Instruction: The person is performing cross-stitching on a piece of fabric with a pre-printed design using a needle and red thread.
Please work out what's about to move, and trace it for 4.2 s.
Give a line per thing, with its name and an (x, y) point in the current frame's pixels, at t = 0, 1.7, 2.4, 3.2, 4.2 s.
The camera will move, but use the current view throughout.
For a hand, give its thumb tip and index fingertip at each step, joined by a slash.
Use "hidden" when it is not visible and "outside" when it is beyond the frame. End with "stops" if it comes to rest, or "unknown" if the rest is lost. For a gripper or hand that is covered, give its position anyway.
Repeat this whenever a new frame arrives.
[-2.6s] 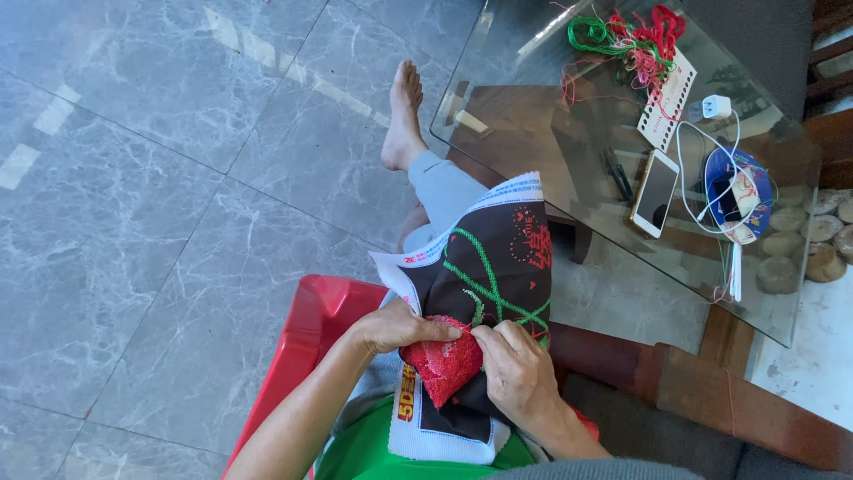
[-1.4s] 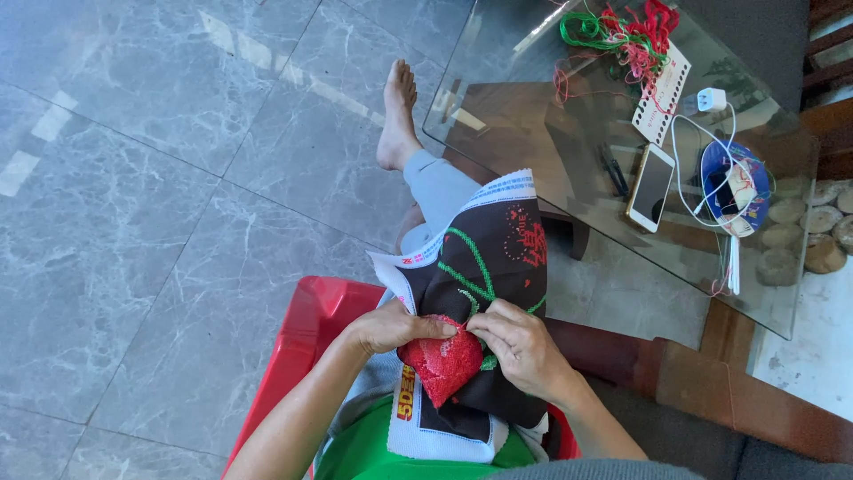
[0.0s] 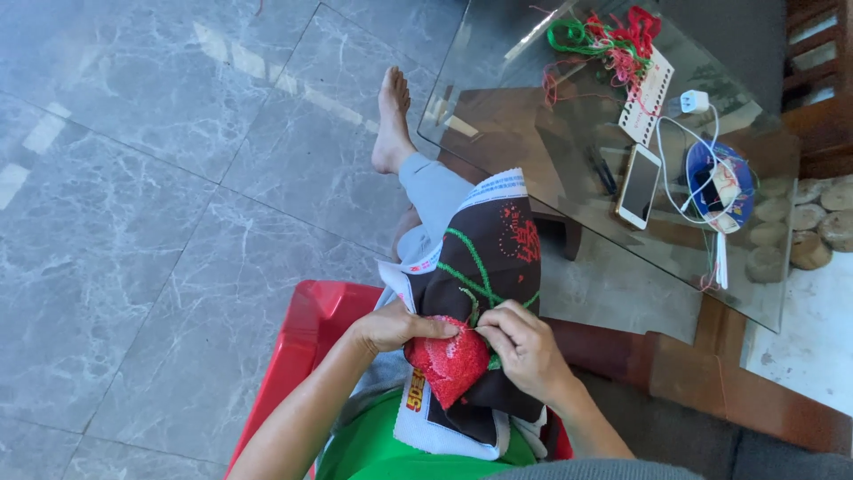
needle with red thread: (473, 328) hidden (474, 335) (519, 350) (461, 320)
left hand: (457, 329)/(470, 311) (473, 315)/(448, 299) (450, 308)/(438, 303) (442, 309)/(436, 284) (450, 323)/(456, 291)
right hand: (482, 327)/(481, 327) (568, 447)/(555, 441) (480, 335)/(478, 330) (550, 357)/(547, 345) (474, 330)/(468, 318)

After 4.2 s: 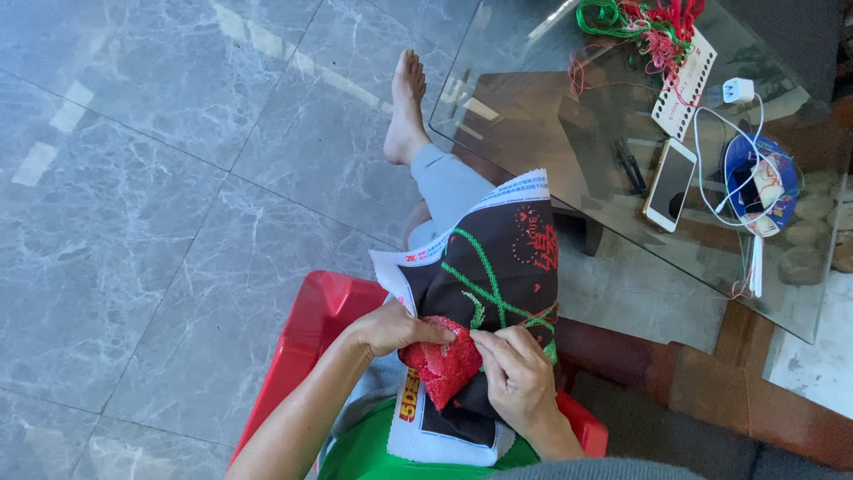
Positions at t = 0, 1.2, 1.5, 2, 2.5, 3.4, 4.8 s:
left hand: (455, 335)/(463, 298) (457, 335)/(460, 303) (458, 336)/(455, 314) (456, 337)/(451, 321) (458, 336)/(463, 307) (458, 331)/(462, 307) (459, 329)/(470, 304)

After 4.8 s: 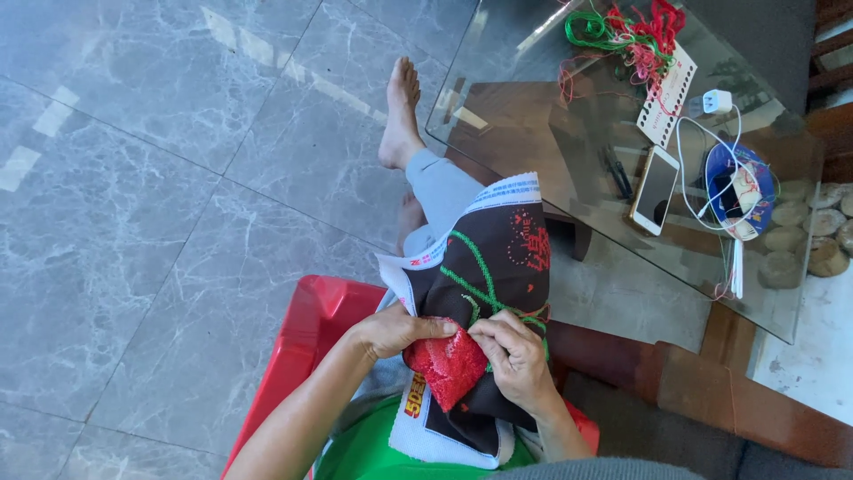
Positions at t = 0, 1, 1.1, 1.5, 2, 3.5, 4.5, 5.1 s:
needle with red thread: (467, 332) (471, 340) (471, 340) (469, 337) (475, 338) (473, 332) (474, 332) (452, 350)
left hand: (455, 327)/(465, 303) (457, 329)/(468, 305) (458, 329)/(467, 305) (459, 330)/(468, 310) (459, 333)/(471, 309) (462, 328)/(469, 311) (467, 330)/(474, 315) (461, 341)/(474, 321)
right hand: (476, 336)/(470, 332) (478, 347)/(478, 340) (478, 347)/(477, 341) (475, 344)/(474, 336) (487, 341)/(483, 339) (489, 342)/(478, 330) (486, 337)/(480, 331) (462, 349)/(461, 348)

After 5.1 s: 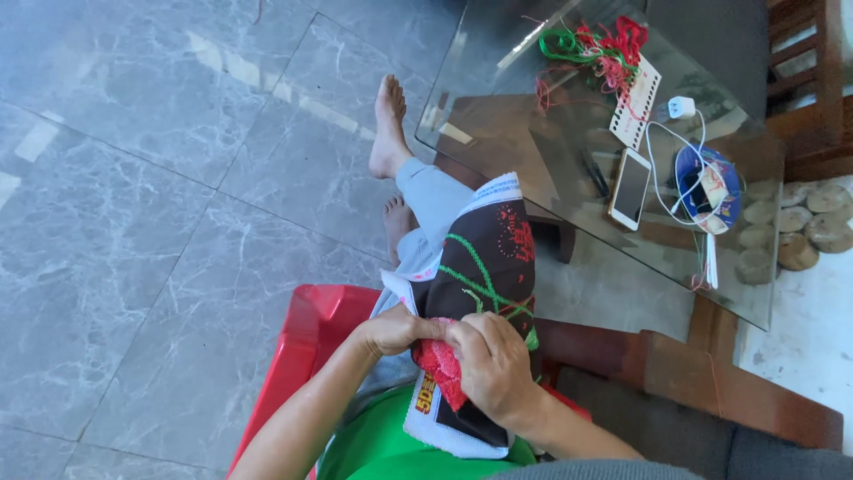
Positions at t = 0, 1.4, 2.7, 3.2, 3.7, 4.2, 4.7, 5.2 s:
needle with red thread: (446, 332) (514, 273) (457, 311) (457, 311) (455, 312) (457, 314) (462, 320) (464, 317)
left hand: (454, 329)/(466, 310) (438, 306)/(428, 278) (445, 307)/(447, 286) (445, 307)/(444, 282) (447, 308)/(447, 279) (450, 309)/(451, 280) (454, 313)/(457, 287) (457, 318)/(457, 286)
right hand: (456, 331)/(454, 330) (530, 280)/(524, 270) (471, 321)/(462, 308) (472, 321)/(461, 308) (471, 319)/(460, 310) (469, 317)/(460, 312) (472, 320)/(463, 321) (473, 316)/(463, 322)

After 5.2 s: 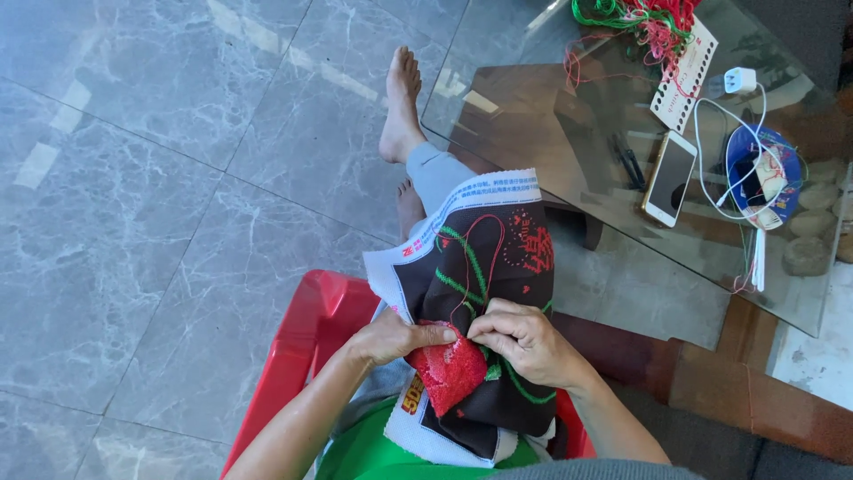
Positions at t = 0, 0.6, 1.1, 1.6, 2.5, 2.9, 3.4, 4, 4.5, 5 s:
black cross-stitch fabric: (469, 312) (469, 315) (471, 319) (469, 316) (475, 336) (475, 359) (466, 352) (463, 339) (445, 322) (446, 320)
needle with red thread: (467, 336) (463, 349) (475, 339) (445, 339) (452, 374) (456, 449) (532, 423) (614, 396) (501, 339) (465, 342)
left hand: (459, 336)/(461, 296) (463, 342)/(467, 301) (458, 325)/(461, 300) (453, 321)/(460, 301) (481, 335)/(472, 314) (488, 345)/(473, 322) (466, 344)/(445, 328) (452, 348)/(434, 318) (439, 333)/(432, 300) (438, 334)/(434, 304)
right hand: (476, 336)/(465, 341) (465, 345)/(466, 344) (483, 337)/(479, 335) (453, 349)/(444, 341) (461, 393)/(450, 377) outside/(439, 475) unknown

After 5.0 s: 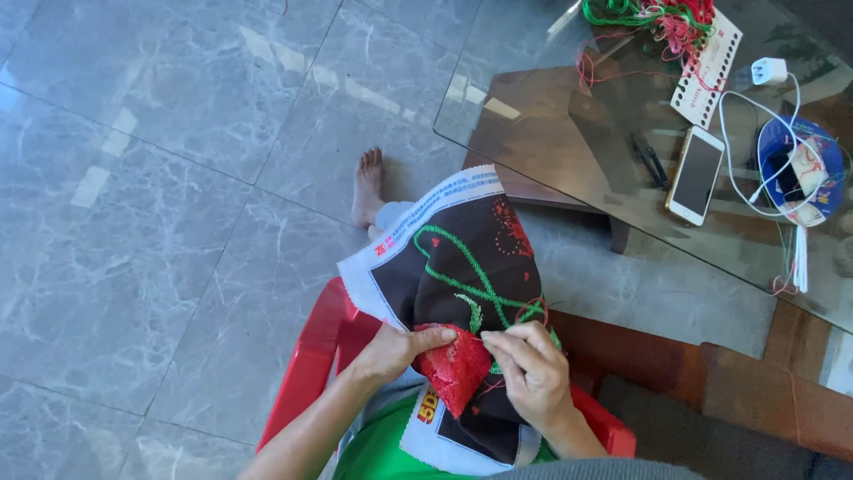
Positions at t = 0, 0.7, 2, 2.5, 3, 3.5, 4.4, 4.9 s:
needle with red thread: (478, 336) (468, 332) (467, 328) (468, 328) (468, 328) (468, 328) (465, 328) (457, 330)
left hand: (452, 328)/(449, 300) (451, 326)/(448, 305) (454, 327)/(454, 295) (452, 326)/(451, 301) (454, 326)/(449, 317) (449, 338)/(446, 323) (453, 331)/(454, 309) (447, 320)/(448, 284)
right hand: (490, 347)/(487, 332) (485, 344)/(474, 326) (484, 334)/(474, 323) (488, 328)/(474, 321) (490, 319)/(473, 323) (485, 320)/(483, 330) (477, 318)/(467, 329) (473, 337)/(463, 330)

